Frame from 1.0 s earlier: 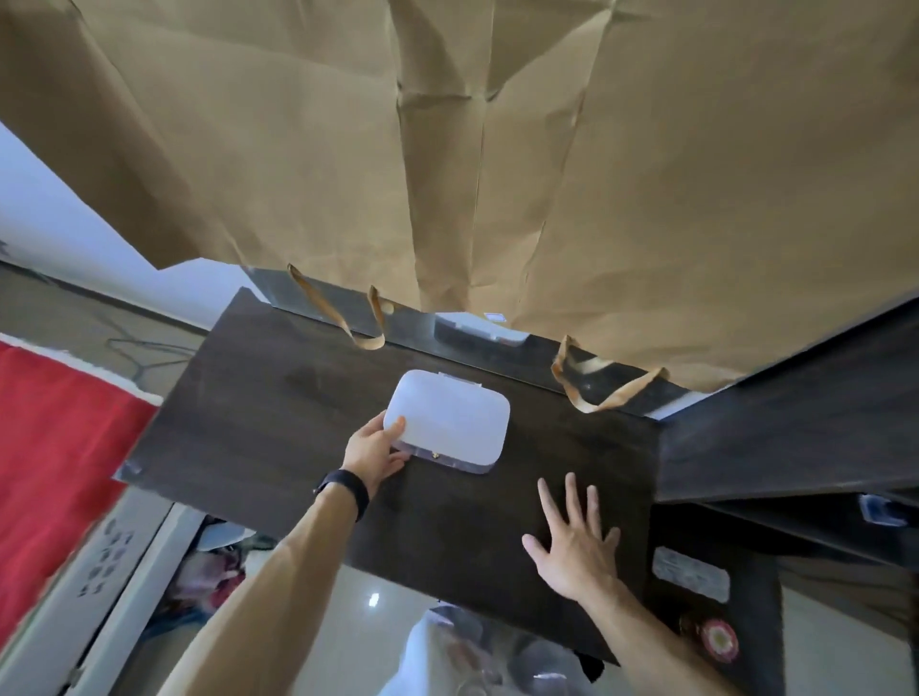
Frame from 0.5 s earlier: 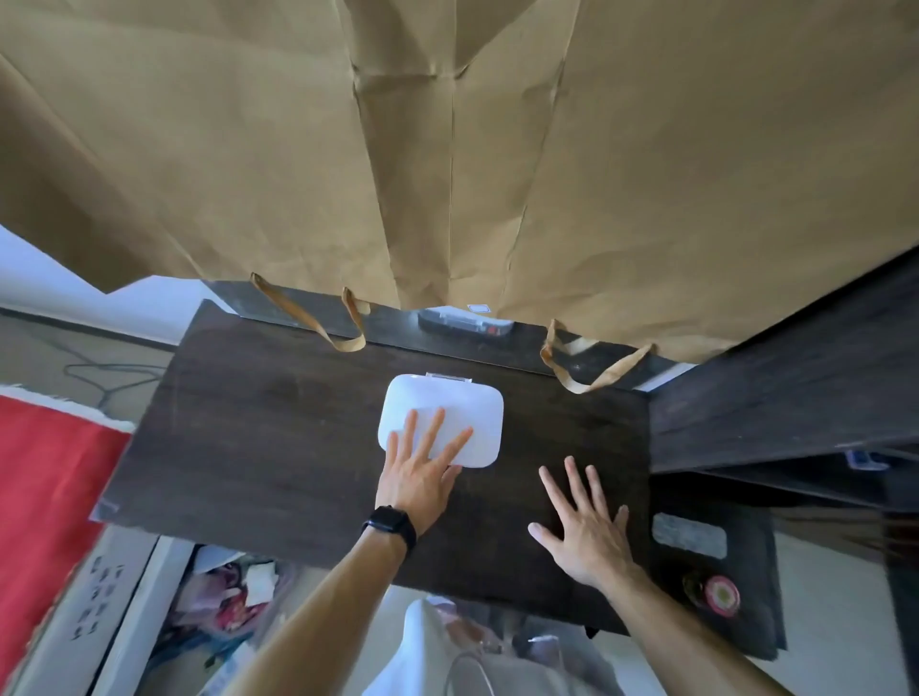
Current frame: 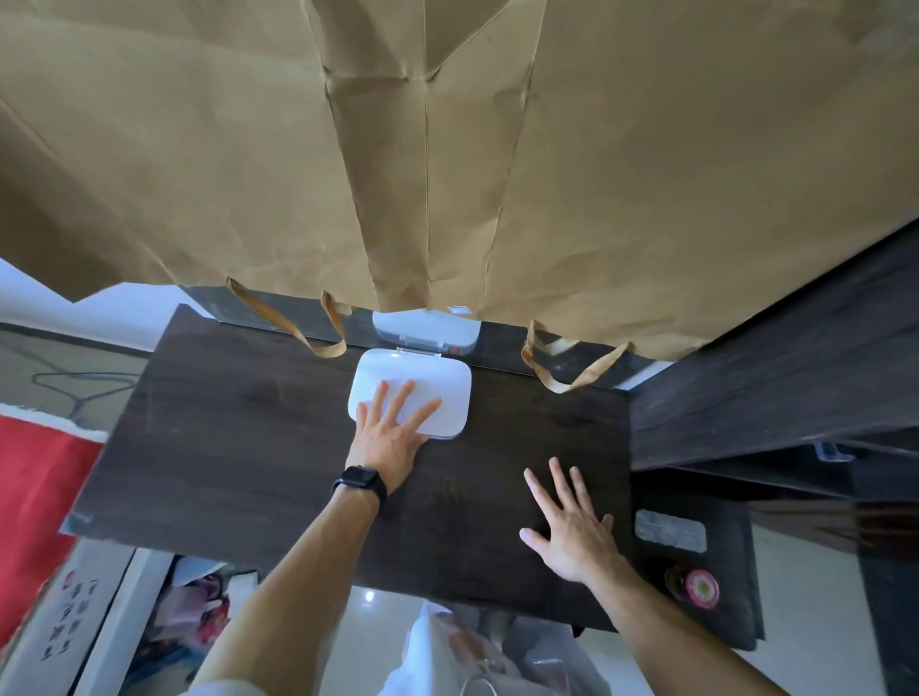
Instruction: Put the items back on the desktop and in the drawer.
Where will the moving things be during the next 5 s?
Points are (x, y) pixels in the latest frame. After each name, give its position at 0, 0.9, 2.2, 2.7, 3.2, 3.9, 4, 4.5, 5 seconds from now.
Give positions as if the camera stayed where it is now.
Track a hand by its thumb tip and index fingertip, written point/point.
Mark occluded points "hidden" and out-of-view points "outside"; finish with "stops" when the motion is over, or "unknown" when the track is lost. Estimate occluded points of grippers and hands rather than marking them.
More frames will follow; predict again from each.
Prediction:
small clear square bottle with black cap: (833, 452) (833, 452) outside (847, 623) (629, 534) (592, 499) (590, 500) (593, 449) (599, 390)
dark round glass bottle: hidden hidden (842, 434) (784, 554) (547, 527) (536, 492) (536, 492) (558, 439) (578, 390)
left hand: (417, 431)/(434, 394) (726, 542)/(745, 478) (852, 458)/(823, 415) (799, 580)/(770, 524) (564, 546)/(537, 503) (530, 554)/(540, 509) (536, 570)/(546, 515) (555, 506)/(566, 452) (569, 450)/(584, 400)
right hand: (521, 530)/(527, 469) (820, 495)/(865, 462) outside (851, 637)/(856, 604) (621, 554)/(637, 530) (589, 541)/(609, 494) (585, 559)/(599, 501) (573, 509)/(597, 448) (582, 456)/(596, 398)

